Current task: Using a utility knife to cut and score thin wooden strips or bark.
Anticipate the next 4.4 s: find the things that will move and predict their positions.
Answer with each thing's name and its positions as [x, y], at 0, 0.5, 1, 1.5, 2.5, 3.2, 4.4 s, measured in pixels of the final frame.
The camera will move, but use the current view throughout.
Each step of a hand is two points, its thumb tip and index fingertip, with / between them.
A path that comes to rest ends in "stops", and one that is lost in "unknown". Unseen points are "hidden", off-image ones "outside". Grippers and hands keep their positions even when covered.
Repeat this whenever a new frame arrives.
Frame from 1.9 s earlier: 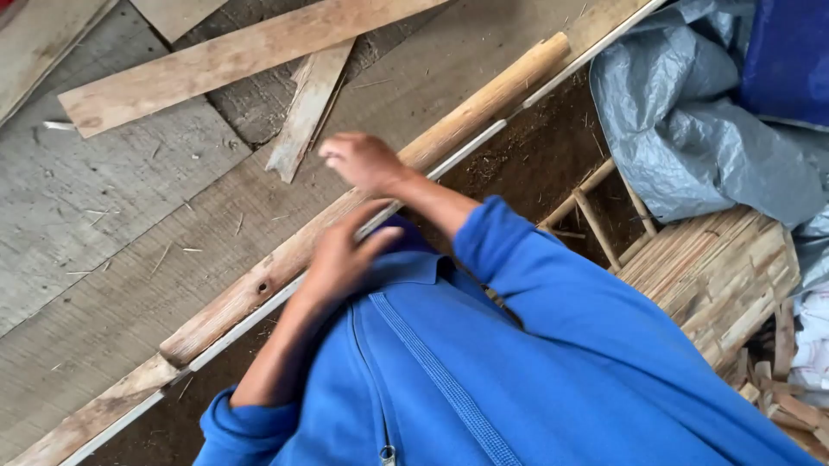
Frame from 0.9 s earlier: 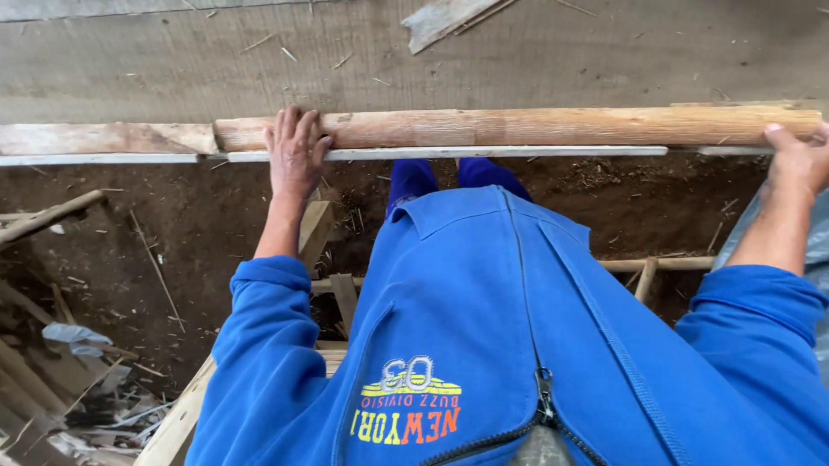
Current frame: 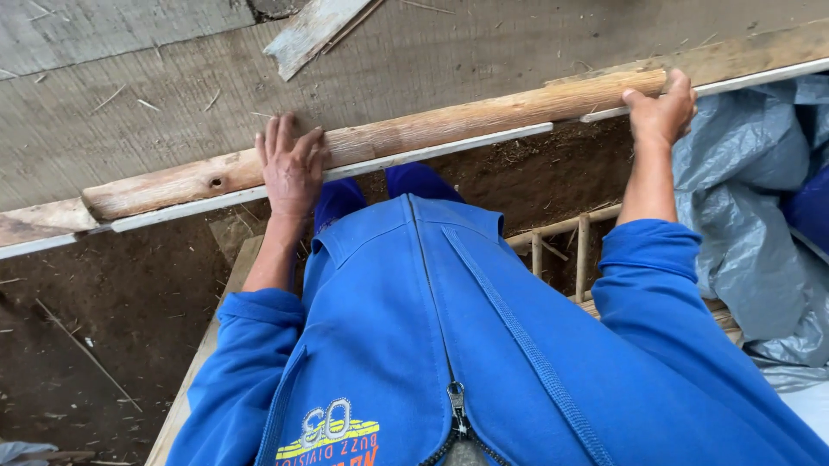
red utility knife: hidden hidden hidden hidden outside outside [468, 81]
orange-tan wood strip with knot hole: [378, 140] [387, 138] [391, 137] [396, 133] [391, 109] stops
left hand: [325, 151]/[320, 131] [324, 152]/[319, 132] [326, 155]/[320, 133] [374, 134]/[373, 120] [351, 123]/[340, 79] [356, 122]/[347, 80] [307, 150]/[260, 117]
right hand: [625, 90]/[667, 72] [539, 103]/[553, 107] [532, 107]/[548, 109] [533, 112]/[547, 106] outside outside [460, 100]/[468, 65]

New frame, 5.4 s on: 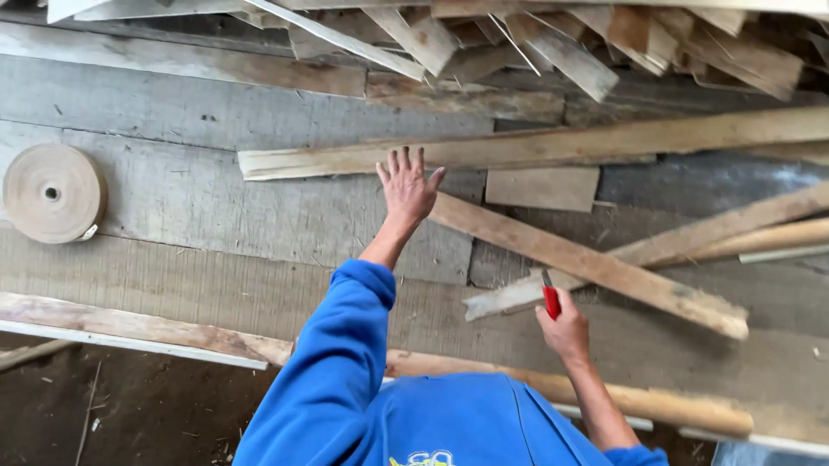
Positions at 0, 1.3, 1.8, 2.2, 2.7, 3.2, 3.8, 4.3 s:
red utility knife: [551, 300] [574, 198] [547, 140] [548, 117] [570, 118] [570, 149] [592, 148] [593, 143]
short mottled wood strip: [466, 98] [466, 98] [471, 97] [469, 103] [480, 120] [468, 125] [471, 125] [476, 128]
left hand: [446, 170]/[420, 150] [428, 116]/[423, 84] [428, 110]/[418, 91] [424, 106]/[414, 105] [406, 98]/[390, 79] [413, 116]/[371, 98] [413, 131]/[374, 95] [409, 123]/[370, 95]
right hand: [539, 308]/[553, 287] [566, 203]/[572, 194] [542, 145]/[547, 135] [551, 124]/[546, 108] [563, 124]/[570, 117] [556, 162]/[574, 151] [571, 148]/[581, 141] [572, 145]/[581, 142]

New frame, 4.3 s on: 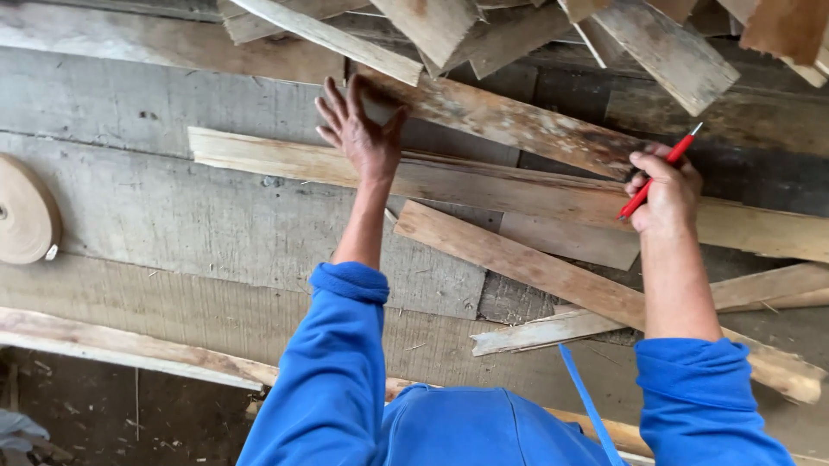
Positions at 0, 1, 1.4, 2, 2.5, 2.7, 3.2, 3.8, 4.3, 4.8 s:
red utility knife: [666, 166] [658, 138] [643, 138] [593, 132] [582, 134] [585, 130] [588, 142] [585, 139] [640, 136] [647, 140]
short mottled wood strip: [499, 120] [499, 86] [508, 88] [492, 83] stops
left hand: [408, 110]/[352, 74] [399, 98]/[342, 71] [403, 96]/[343, 70] [405, 96]/[344, 65] [414, 94]/[386, 67] [413, 91]/[392, 81] [411, 92]/[387, 75] [406, 93]/[392, 83] [404, 92]/[390, 81] [411, 89]/[391, 88]
right hand: [633, 155]/[648, 152] [626, 130]/[649, 101] [614, 138]/[649, 101] [588, 146]/[599, 107] [579, 154]/[589, 106] [581, 145]/[597, 99] [585, 149]/[599, 105] [586, 150]/[598, 109] [621, 141]/[628, 130] [624, 130]/[638, 114]

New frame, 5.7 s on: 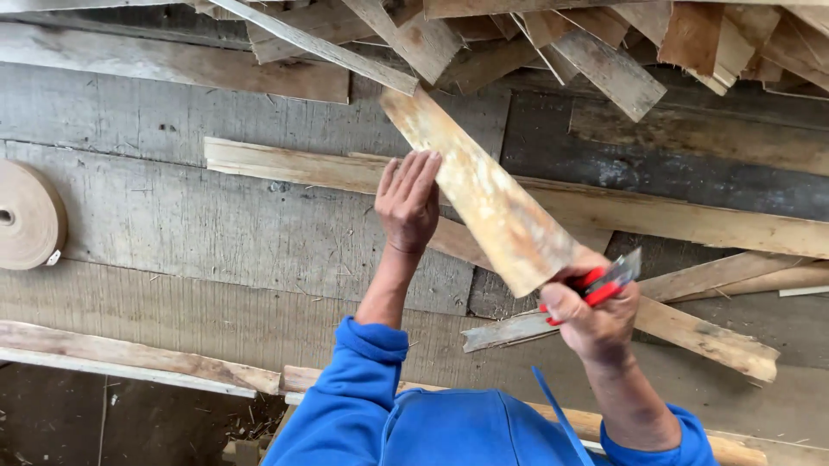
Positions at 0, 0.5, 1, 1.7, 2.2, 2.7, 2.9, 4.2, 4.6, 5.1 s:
red utility knife: [600, 286] [544, 226] [562, 183] [605, 150] [597, 151] [585, 148] [586, 144] [593, 138] [610, 293] [544, 406]
orange-tan wood strip with knot hole: [544, 414] [544, 414] [544, 414] [544, 414] [544, 414] [544, 414] [544, 414] [544, 414] [544, 414] [518, 423]
short mottled wood strip: [482, 192] [370, 188] [396, 145] [435, 101] [448, 107] [454, 106] [450, 101] [449, 98] [447, 102] hidden
left hand: [435, 172]/[440, 154] [369, 208]/[374, 211] [395, 157]/[396, 166] [437, 111]/[438, 120] [445, 111]/[449, 122] [463, 116]/[453, 131] [461, 117]/[454, 127] [494, 133]/[475, 105] [434, 369]/[436, 348] [454, 399]/[463, 379]
right hand: [534, 287]/[548, 268] [516, 219]/[525, 200] [531, 179]/[542, 165] [588, 152]/[610, 139] [577, 148]/[602, 130] [564, 149]/[592, 131] [562, 141]/[594, 124] [565, 144]/[596, 131] [580, 292]/[604, 274] [531, 420]/[541, 396]

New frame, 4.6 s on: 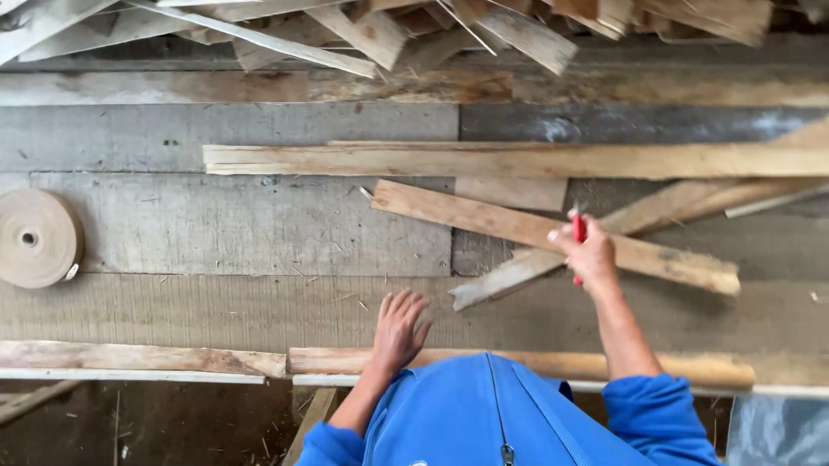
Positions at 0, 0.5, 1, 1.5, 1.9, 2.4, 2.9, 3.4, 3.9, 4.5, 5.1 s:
red utility knife: [579, 233] [539, 352] [619, 364] [622, 364] [628, 367] [592, 363] [578, 358] [572, 353] [556, 348] [560, 356] [620, 328]
orange-tan wood strip with knot hole: [525, 362] [510, 366] [529, 365] [532, 362] [517, 359] [511, 344] [512, 342] [510, 343] [478, 353] [478, 355] [463, 323]
left hand: [431, 323]/[429, 302] [456, 361]/[461, 339] [473, 364]/[462, 336] [460, 362]/[441, 331] [440, 365]/[414, 334] [275, 362]/[268, 341] [280, 364]/[265, 345] [347, 372]/[351, 347] [359, 369]/[357, 346] [352, 363]/[347, 343] [366, 362]/[359, 367]
right hand: [553, 236]/[571, 219] [529, 365]/[536, 345] [607, 375]/[621, 368] [608, 375]/[623, 368] [609, 371]/[629, 371] [584, 371]/[593, 361] [565, 373]/[582, 355] [562, 377]/[575, 359] [554, 372]/[559, 350] [571, 367]/[573, 365] [606, 345]/[613, 336]

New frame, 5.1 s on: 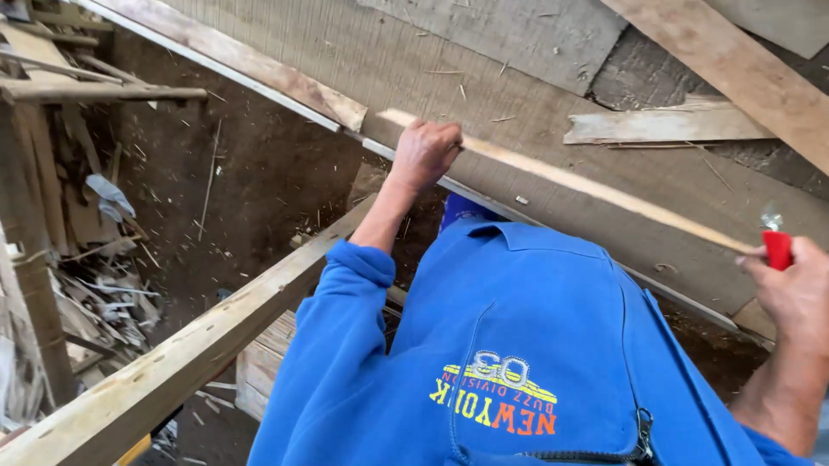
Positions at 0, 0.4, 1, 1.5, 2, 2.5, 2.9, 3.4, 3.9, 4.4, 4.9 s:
red utility knife: [776, 247] [758, 198] [532, 171] [522, 160] [396, 134] [371, 105] [371, 102] [381, 99] [374, 107] [370, 106] [395, 109]
orange-tan wood strip with knot hole: [563, 179] [609, 127] [608, 137] stops
pinkish wood strip with dark streaks: [207, 41] [207, 41] [207, 41] [207, 41] [188, 34] [193, 31] [181, 27] [170, 23] [185, 28] [174, 23] [153, 5]
left hand: [461, 146]/[453, 146] [455, 122]/[456, 98] [437, 87]/[443, 60] [383, 72]/[385, 50] [312, 104]/[317, 84] [310, 101]/[316, 76] [307, 100]/[310, 83] [290, 85]/[287, 58] [232, 45]/[204, 9] [215, 39]/[185, 8] [377, 18]/[388, 8]
right hand: [740, 258]/[758, 253] [731, 182]/[744, 187] [511, 167]/[527, 154] [496, 162]/[507, 162] [377, 140]/[387, 131] [353, 115]/[365, 104] [352, 113]/[360, 109] [361, 109]/[374, 111] [360, 109]/[372, 109] [362, 112]/[368, 101] [375, 112]/[397, 106]

